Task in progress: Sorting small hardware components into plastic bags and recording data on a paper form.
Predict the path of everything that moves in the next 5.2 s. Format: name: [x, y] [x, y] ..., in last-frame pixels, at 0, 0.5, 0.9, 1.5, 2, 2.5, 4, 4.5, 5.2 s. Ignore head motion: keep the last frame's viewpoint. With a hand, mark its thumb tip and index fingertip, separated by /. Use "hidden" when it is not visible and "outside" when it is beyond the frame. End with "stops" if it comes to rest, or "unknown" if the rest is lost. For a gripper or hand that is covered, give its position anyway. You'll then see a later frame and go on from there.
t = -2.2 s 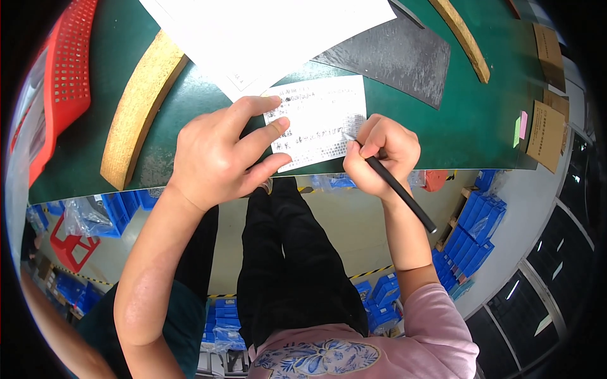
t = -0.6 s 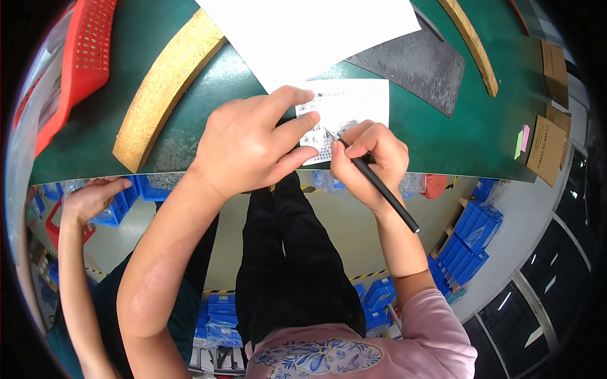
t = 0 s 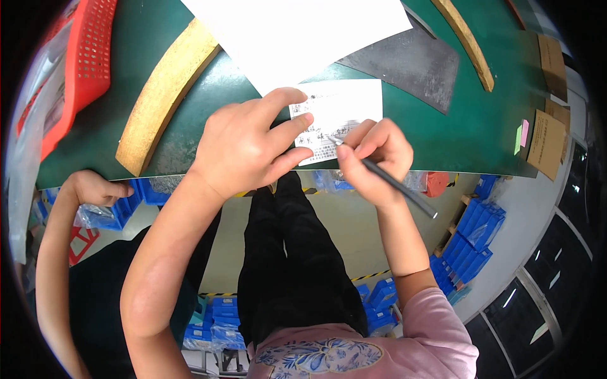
black pen: [386, 177] [411, 136] [456, 145] hidden hidden hidden outside stops
small white paper form: [336, 116] [336, 104] [337, 103] hidden hidden hidden hidden hidden hidden
white technical drawing sheet: [294, 28] [294, 28] [294, 28] [294, 28] [294, 28] [294, 28] outside hidden [467, 130]
left hand: [301, 150]/[304, 121] [300, 136]/[303, 112] [267, 160]/[249, 127] [152, 229]/[153, 211] [109, 252]/[113, 241] unknown
right hand: [340, 150]/[364, 152] [384, 107]/[396, 88] [400, 109]/[396, 81] unknown

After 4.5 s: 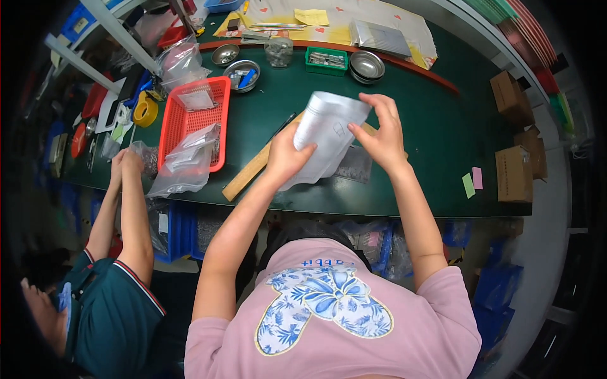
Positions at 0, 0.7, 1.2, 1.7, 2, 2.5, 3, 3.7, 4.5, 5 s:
white technical drawing sheet: [324, 135] [310, 171] [295, 218] [313, 171] [312, 149] [305, 155] [300, 162] [246, 193] [244, 179] [263, 176]
small labeled bag of metal parts: hidden hidden [85, 168] [85, 168] [85, 168] [85, 168] [85, 168] [104, 147] [289, 96] [289, 101]
left hand: [313, 145]/[306, 131] [281, 169]/[281, 165] [288, 195]/[284, 192] [284, 190]/[301, 202] [276, 190]/[299, 203] [272, 192]/[296, 206] [272, 196]/[291, 203] [236, 227]/[243, 225] [224, 220]/[239, 215] [245, 216]/[259, 212]
right hand: [354, 126]/[365, 98] [339, 174]/[337, 176] [292, 186]/[300, 174] [302, 106]/[314, 97] [294, 82]/[310, 74] [280, 95]/[299, 87] [234, 97]/[232, 83] [115, 139]/[120, 136] [293, 101]/[301, 100] [291, 175]/[283, 174]

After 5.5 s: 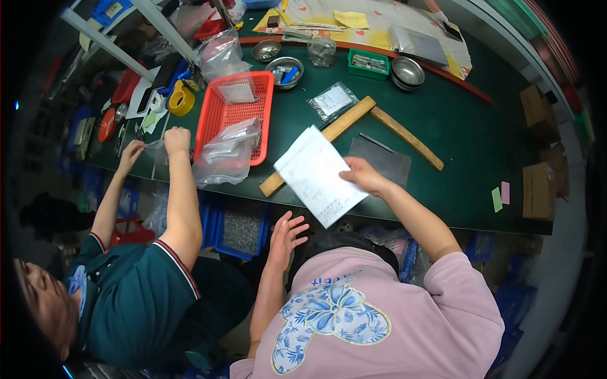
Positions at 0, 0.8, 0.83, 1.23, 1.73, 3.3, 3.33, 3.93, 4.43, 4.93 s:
white technical drawing sheet: [320, 175] [331, 218] [332, 216] [331, 217] [333, 220] [361, 200] [364, 201] [385, 224] [399, 205] [388, 221]
left hand: [290, 222]/[296, 214] [315, 231]/[309, 219] [318, 230]/[313, 218] [314, 229]/[311, 220] [312, 230]/[313, 224] [314, 183]/[318, 181] [315, 181]/[319, 178] [381, 207]/[379, 206] [355, 224]/[350, 230] [362, 210]/[368, 196]
right hand: [340, 171]/[334, 163] [333, 118]/[331, 115] [333, 118]/[331, 115] [334, 119]/[330, 115] [333, 125]/[331, 118] [382, 183]/[381, 179] [383, 186]/[382, 181] [381, 216]/[386, 201] [431, 153]/[436, 150] [392, 221]/[384, 193]

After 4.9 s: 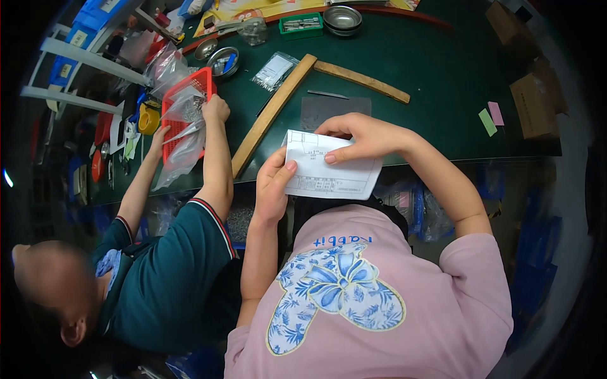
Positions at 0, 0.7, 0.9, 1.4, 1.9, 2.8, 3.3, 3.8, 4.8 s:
white technical drawing sheet: [331, 166] [330, 177] [313, 175] [283, 142] [274, 157] [294, 182] [291, 191] [296, 195] [223, 227]
left hand: [294, 162]/[303, 146] [294, 153]/[288, 144] [271, 150]/[275, 151] [238, 161]/[238, 154] [274, 183]/[247, 147] [268, 182]/[272, 162] [262, 187]/[268, 172] [269, 177]/[272, 177] [198, 229]/[213, 227]
right hand: [331, 164]/[320, 139] [306, 159]/[313, 158] [312, 152]/[324, 157] [297, 154]/[291, 146] [305, 176]/[288, 126] [313, 163]/[307, 159] [299, 197]/[303, 184] [283, 187]/[298, 180] [294, 90]/[298, 91]

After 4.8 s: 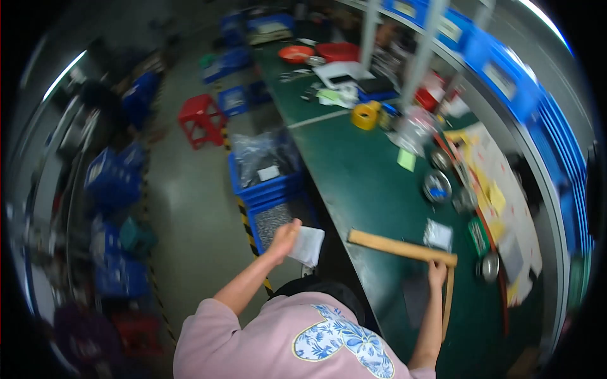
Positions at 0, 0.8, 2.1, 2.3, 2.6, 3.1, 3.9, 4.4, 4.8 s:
white technical drawing sheet: [306, 245] [288, 302] outside outside outside outside hidden hidden hidden
small labeled bag of metal parts: [437, 234] hidden outside outside outside outside outside outside hidden
left hand: [297, 220]/[301, 232] [287, 305]/[280, 294] outside outside outside outside unknown
right hand: [429, 258]/[428, 260] [365, 166]/[361, 161] outside outside outside outside outside outside unknown

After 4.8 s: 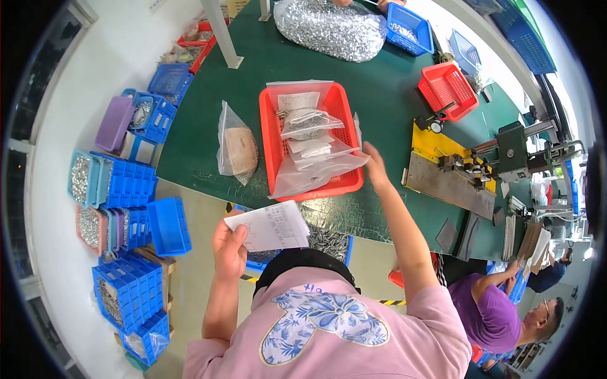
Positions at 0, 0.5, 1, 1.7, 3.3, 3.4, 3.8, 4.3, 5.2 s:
white technical drawing sheet: [269, 227] [404, 109] [388, 216] [421, 279] [390, 229] [393, 229] [429, 220] [426, 254] [402, 250]
clear zip bag with paper label: [298, 99] [298, 99] [301, 95] [400, 244] [376, 228] [379, 230] [396, 227] [391, 218] [394, 207]
left hand: [242, 228]/[243, 216] [290, 70]/[289, 60] [286, 81]/[289, 79] [415, 223]/[415, 218] [379, 233]/[373, 236] [383, 234]/[377, 237] [390, 218]/[379, 223] [398, 228]/[389, 232] [401, 211]/[394, 216]
right hand: [361, 150]/[360, 143] [407, 124]/[404, 113] [392, 228]/[390, 221] [424, 284]/[444, 258] [379, 244]/[378, 242] [384, 242]/[383, 241] [424, 230]/[423, 231] [429, 262]/[457, 249] [419, 247]/[417, 245]

